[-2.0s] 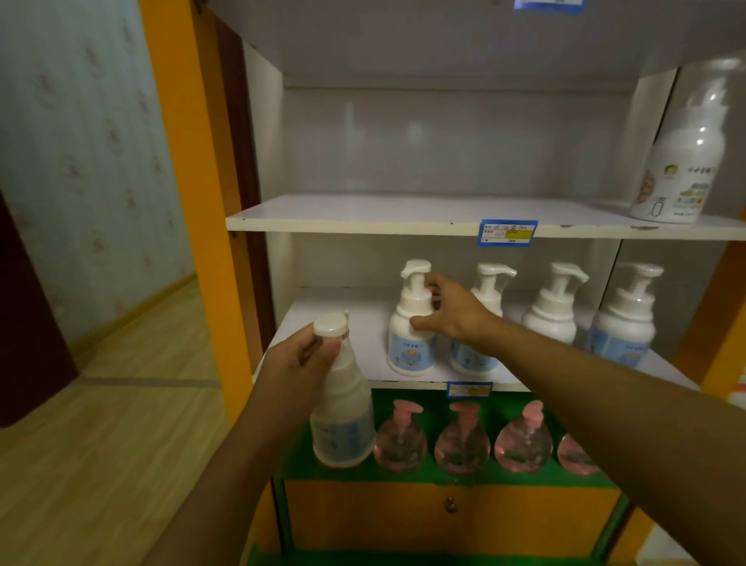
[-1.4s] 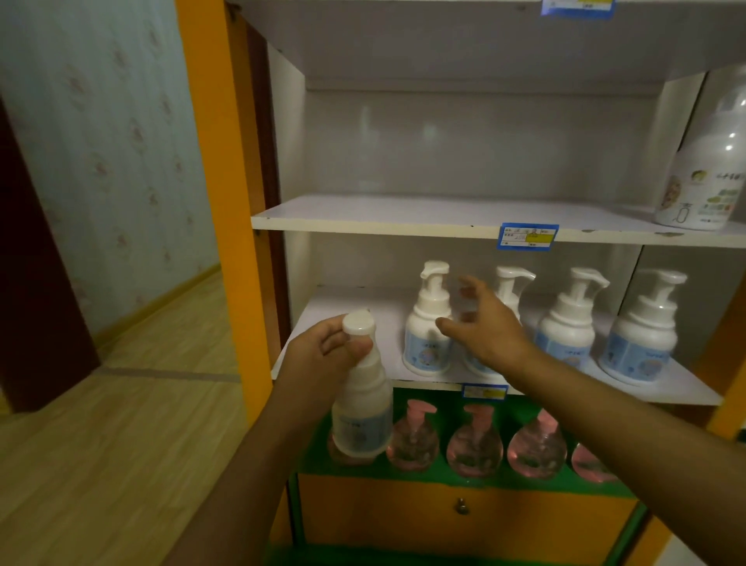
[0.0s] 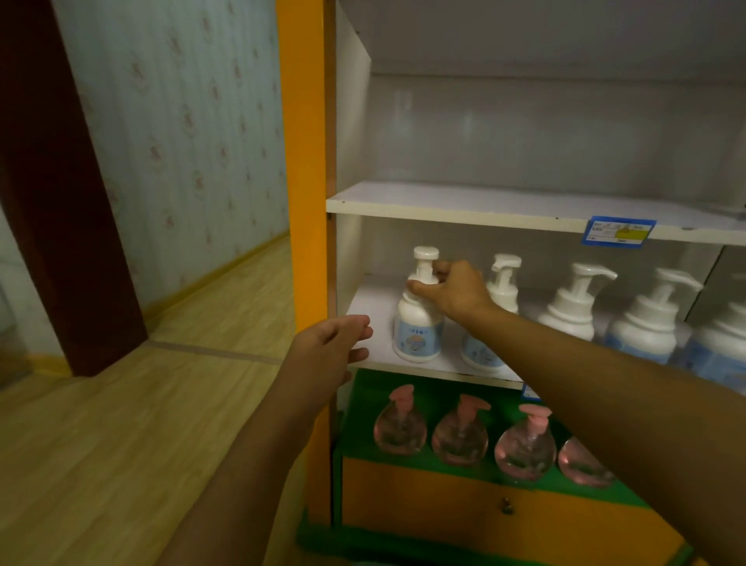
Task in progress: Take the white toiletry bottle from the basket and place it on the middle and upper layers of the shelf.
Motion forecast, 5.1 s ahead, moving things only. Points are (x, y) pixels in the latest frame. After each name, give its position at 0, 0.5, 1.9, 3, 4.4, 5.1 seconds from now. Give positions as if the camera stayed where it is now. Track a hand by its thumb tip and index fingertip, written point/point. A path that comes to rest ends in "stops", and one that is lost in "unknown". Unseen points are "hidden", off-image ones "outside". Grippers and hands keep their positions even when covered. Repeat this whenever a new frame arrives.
white pump bottle with blue label: (418, 315) (418, 314) (401, 310) stops
tall white pump bottle with fruit print: hidden hidden outside (688, 508) outside outside
tall white pump bottle with fruit print: hidden hidden outside (607, 484) (617, 381) (609, 378)
left hand: (358, 315)/(369, 314) (371, 324)/(383, 316) outside (599, 432)/(608, 395) (603, 302)/(624, 260) (593, 305)/(618, 261)
right hand: (406, 283)/(419, 270) (405, 293)/(420, 272) outside (664, 458)/(673, 464) outside outside

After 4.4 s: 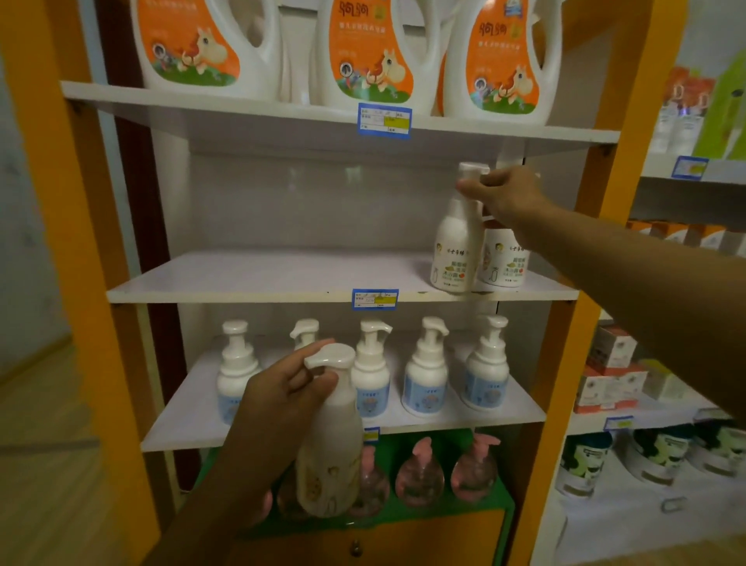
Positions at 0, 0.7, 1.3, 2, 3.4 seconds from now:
tall white pump bottle with fruit print: (457, 239) (446, 239) (443, 236) stops
tall white pump bottle with fruit print: (330, 441) (325, 440) (320, 420) (318, 433) (377, 237)
left hand: (328, 373)/(335, 339) (324, 376)/(328, 341) (314, 356)/(318, 321) (326, 366)/(325, 324) (271, 333)/(286, 312)
right hand: (456, 180)/(460, 184) (437, 214)/(459, 183) (428, 257)/(453, 233) (319, 433)/(328, 369) (358, 202)/(390, 211)

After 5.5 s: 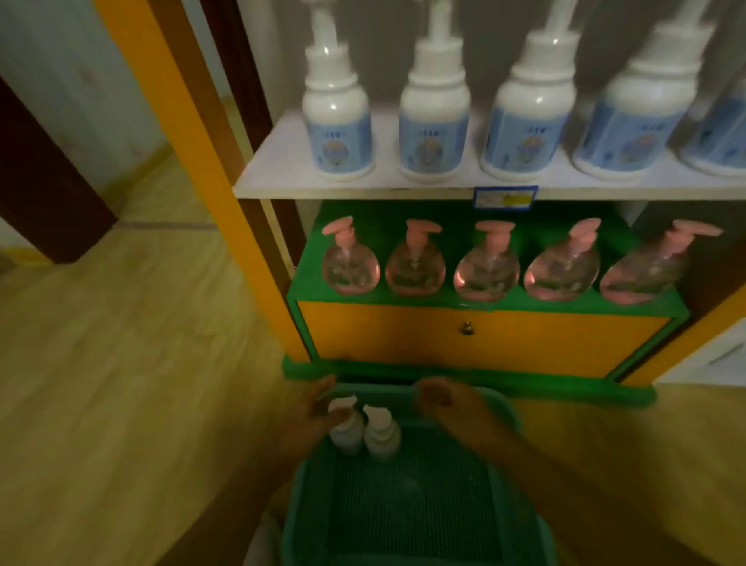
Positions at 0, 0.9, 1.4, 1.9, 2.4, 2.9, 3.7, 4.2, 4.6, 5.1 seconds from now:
tall white pump bottle with fruit print: (381, 434) (399, 410) (533, 141) hidden outside outside stops
tall white pump bottle with fruit print: (346, 427) (344, 413) (377, 159) hidden hidden outside outside hidden outside outside
left hand: (346, 411)/(340, 379) (340, 386)/(348, 403) (345, 74)/(370, 1) unknown
right hand: (422, 402)/(414, 387) (390, 399)/(394, 382) (500, 99)/(519, 29) unknown

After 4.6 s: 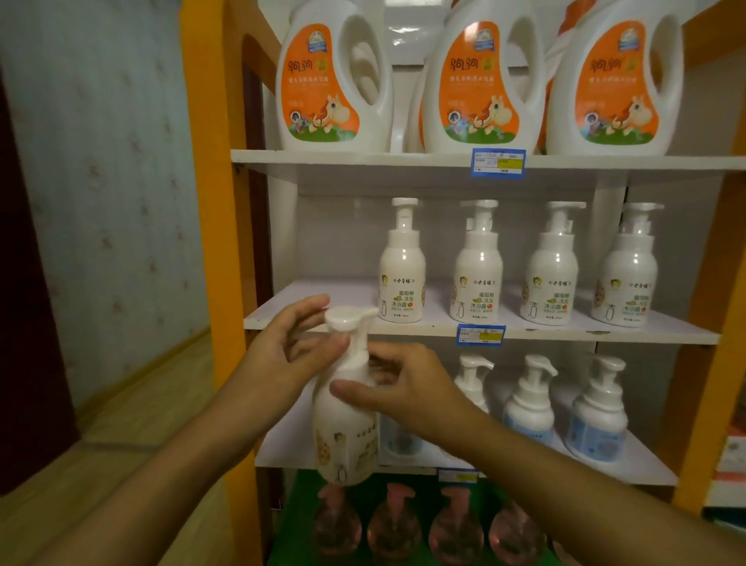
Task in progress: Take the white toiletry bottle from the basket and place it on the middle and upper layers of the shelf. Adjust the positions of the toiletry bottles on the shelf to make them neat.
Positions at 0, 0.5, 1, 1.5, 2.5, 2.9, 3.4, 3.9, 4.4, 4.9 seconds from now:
tall white pump bottle with fruit print: (345, 411) (351, 270) (334, 270) stops
left hand: (338, 337)/(337, 291) (273, 327)/(283, 316) (259, 371)/(278, 368) (263, 389)/(283, 387) (322, 315)/(321, 279) (325, 320)/(320, 282) (329, 393)/(330, 358) (333, 436)/(330, 401) (319, 445)/(320, 403) (326, 504)/(332, 492)
right hand: (336, 384)/(335, 359) (330, 240)/(344, 235) (308, 239)/(331, 242) (311, 241)/(350, 238) (342, 320)/(346, 289) (335, 323)/(340, 289) (363, 380)/(359, 363) (347, 451)/(349, 419) (347, 458)/(355, 413) (361, 522)/(353, 499)

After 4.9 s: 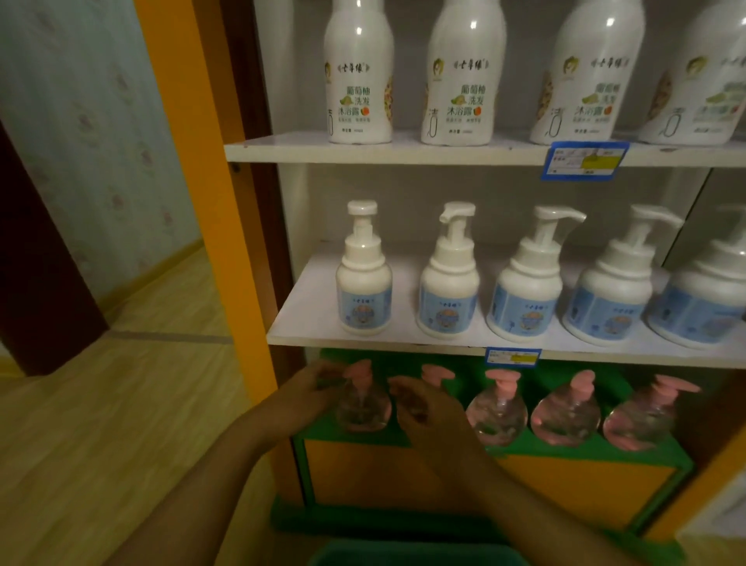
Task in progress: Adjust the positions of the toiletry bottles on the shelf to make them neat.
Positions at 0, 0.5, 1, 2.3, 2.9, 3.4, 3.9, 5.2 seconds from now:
tall white pump bottle with fruit print: (464, 70) (464, 70) (464, 70) (450, 82) (462, 75) (462, 66) stops
left hand: (352, 382)/(359, 371) (366, 432)/(377, 390) (359, 432)/(371, 392) (473, 133)/(483, 41) (459, 150)/(488, 32) (432, 319)/(432, 273) (413, 344)/(421, 295) unknown
right hand: (394, 402)/(384, 378) (368, 425)/(363, 390) (363, 428)/(362, 391) (487, 116)/(491, 77) (498, 122)/(490, 75) (485, 300)/(475, 269) (466, 329)/(467, 272) unknown

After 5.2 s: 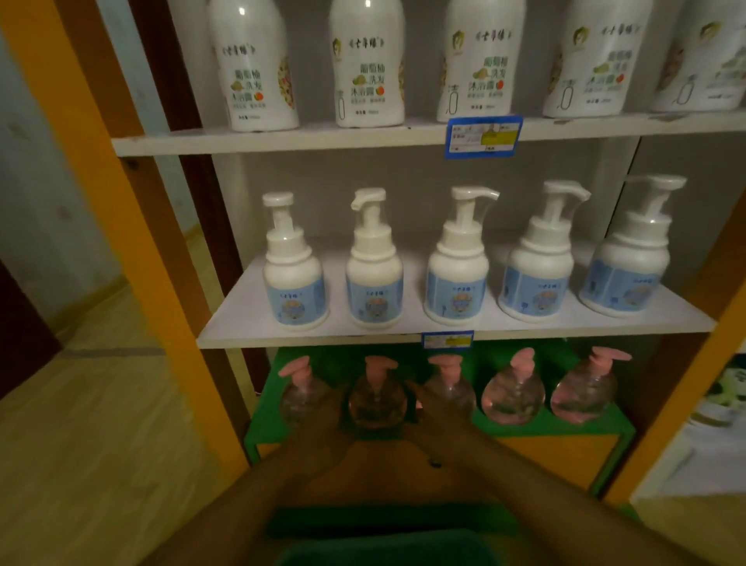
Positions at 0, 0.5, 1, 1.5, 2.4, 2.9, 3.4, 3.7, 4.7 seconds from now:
tall white pump bottle with fruit print: (480, 56) (480, 56) (480, 56) (480, 56) (473, 52) (479, 35) stops

